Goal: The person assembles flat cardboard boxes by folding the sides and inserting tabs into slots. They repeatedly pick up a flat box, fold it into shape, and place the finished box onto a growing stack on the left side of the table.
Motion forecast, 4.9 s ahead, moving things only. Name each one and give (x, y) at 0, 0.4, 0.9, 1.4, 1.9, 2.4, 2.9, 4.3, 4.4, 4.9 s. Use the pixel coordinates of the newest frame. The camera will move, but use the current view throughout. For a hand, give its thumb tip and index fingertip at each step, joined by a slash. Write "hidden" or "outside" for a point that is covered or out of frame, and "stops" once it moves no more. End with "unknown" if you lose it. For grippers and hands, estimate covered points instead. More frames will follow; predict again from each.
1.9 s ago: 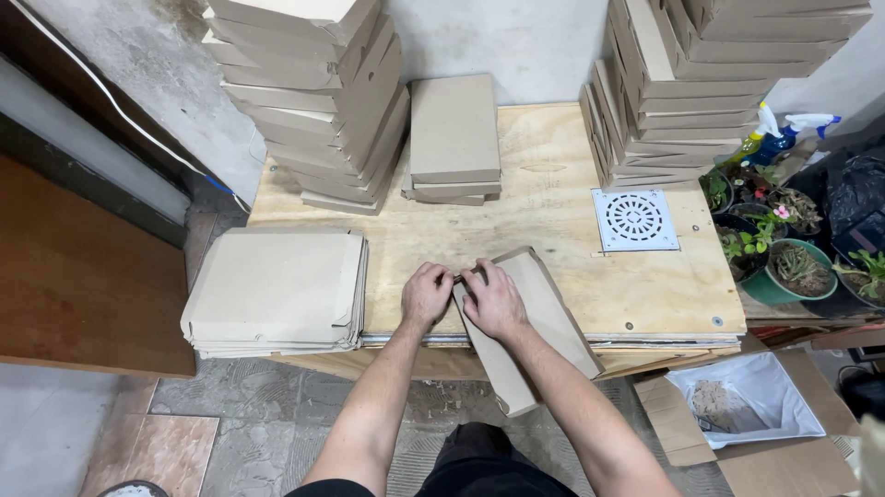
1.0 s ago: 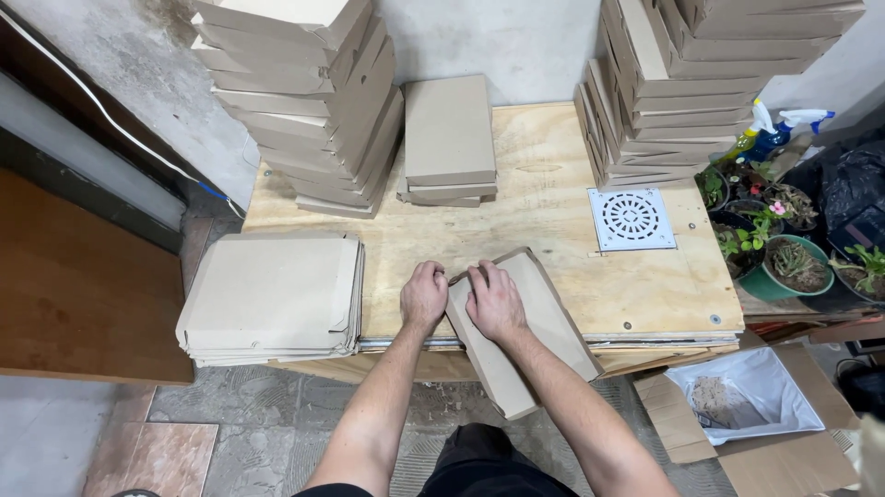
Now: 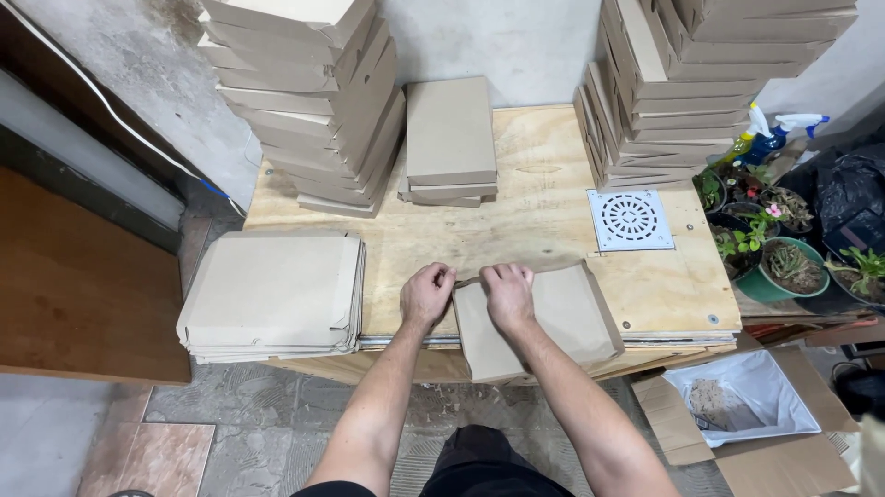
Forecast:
right hand: (488, 278)/(482, 278) (473, 286)/(469, 282) (474, 284)/(471, 280) (481, 283)/(476, 276) (520, 278)/(520, 274) (467, 316)/(467, 314) (472, 298)/(458, 271) stops

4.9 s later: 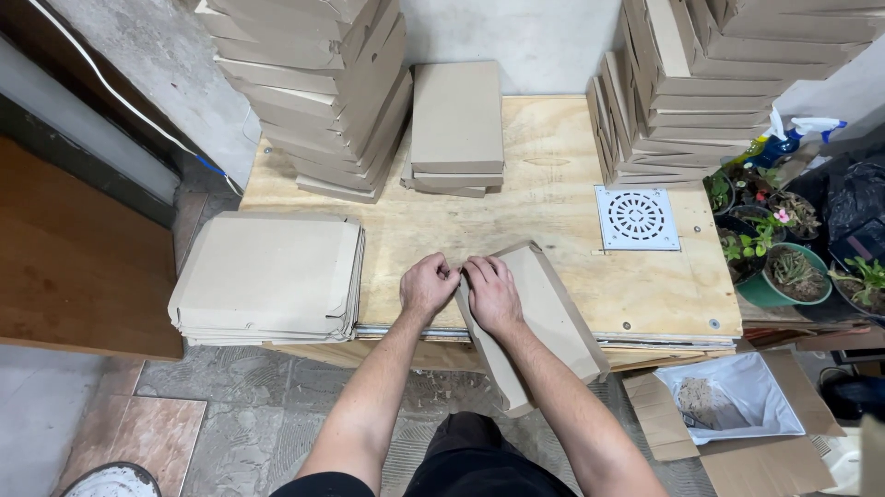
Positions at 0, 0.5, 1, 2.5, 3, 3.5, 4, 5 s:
brown cardboard box blank: (531, 327) (530, 326) (516, 307) (501, 256) (493, 278) (495, 279) (496, 275) (499, 269)
left hand: (459, 271)/(445, 277) (446, 270)/(444, 268) (437, 267)/(441, 257) (439, 268)/(414, 242) (437, 296)/(431, 265) (454, 316)/(459, 254) (444, 313)/(474, 242) (460, 314)/(464, 274)
right hand: (475, 285)/(464, 265) (479, 286)/(471, 262) (555, 284)/(569, 267) (594, 276)/(593, 255) (550, 297)/(555, 277) (527, 307)/(536, 261) (525, 314)/(519, 243) (573, 273)/(568, 257)

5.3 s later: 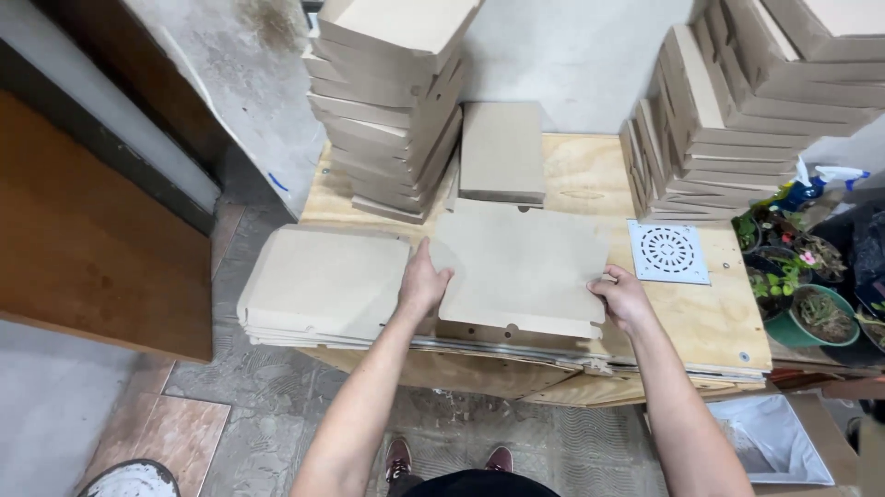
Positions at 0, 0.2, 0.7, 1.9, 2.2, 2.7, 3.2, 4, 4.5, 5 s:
brown cardboard box blank: (521, 268) (459, 263) (343, 275) (338, 282) (339, 286) (337, 284) stops
left hand: (450, 269)/(425, 240) (394, 258)/(380, 249) (276, 269)/(264, 261) (281, 276)/(267, 273) (280, 278)/(268, 264) (312, 274)/(310, 259) (440, 292)/(444, 270) (485, 336)/(481, 284) stops
right hand: (590, 285)/(591, 271) (532, 269)/(536, 261) (418, 281)/(424, 281) (406, 285)/(423, 284) (409, 287)/(429, 278) (405, 288)/(411, 278) (479, 271)/(484, 260) (542, 189)/(551, 205) (547, 187)/(545, 199) (546, 185)/(546, 192)

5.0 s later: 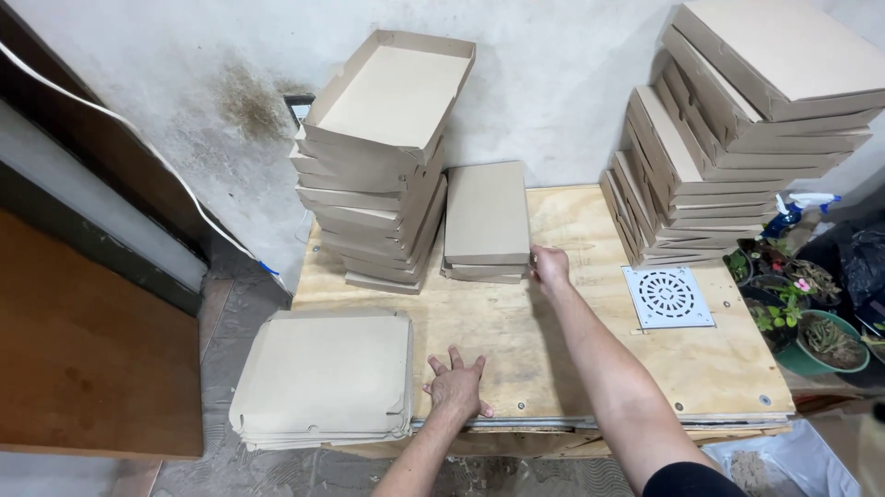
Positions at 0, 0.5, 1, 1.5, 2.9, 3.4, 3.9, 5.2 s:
brown cardboard box lid: (487, 211) (486, 214) (491, 219) (495, 266) (553, 338) (578, 332) (562, 297) (523, 364)
brown cardboard box bottom tray: hidden hidden hidden hidden hidden hidden (629, 318) (685, 339)
left hand: (493, 414)/(481, 355) (495, 415)/(482, 358) (495, 413)/(482, 357) (464, 338)/(454, 337) (513, 359)/(501, 344) (538, 346)/(528, 327) (525, 310)/(514, 291) (526, 403)/(521, 397)
right hand: (530, 246)/(531, 253) (518, 251)/(530, 257) (535, 260)/(536, 261) (549, 296)/(552, 292) (583, 356)/(594, 349) (598, 351)/(602, 332) (623, 339)/(629, 325) (573, 344)/(583, 327)

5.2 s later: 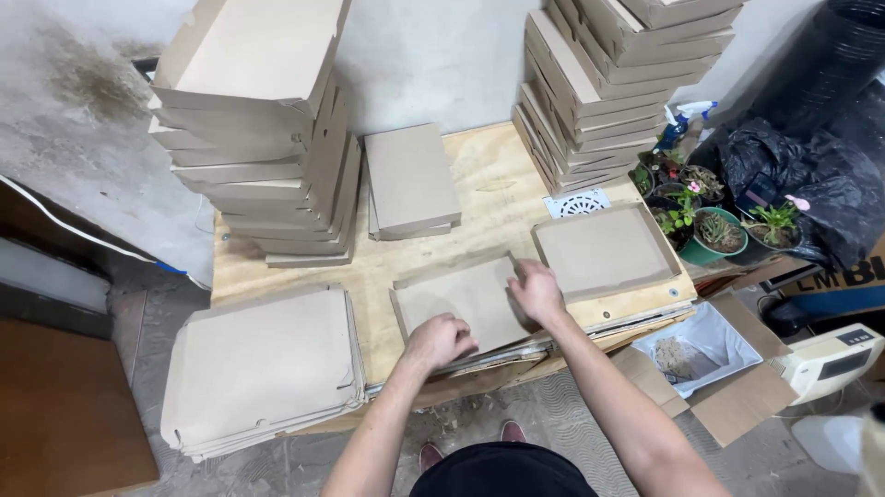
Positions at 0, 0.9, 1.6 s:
brown cardboard box lid: (463, 306) (480, 344) (476, 346)
left hand: (473, 342)/(468, 337) (471, 270)/(476, 262) (471, 254)/(472, 263)
right hand: (509, 278)/(516, 261) (489, 271)/(487, 269) (481, 269)/(484, 268)

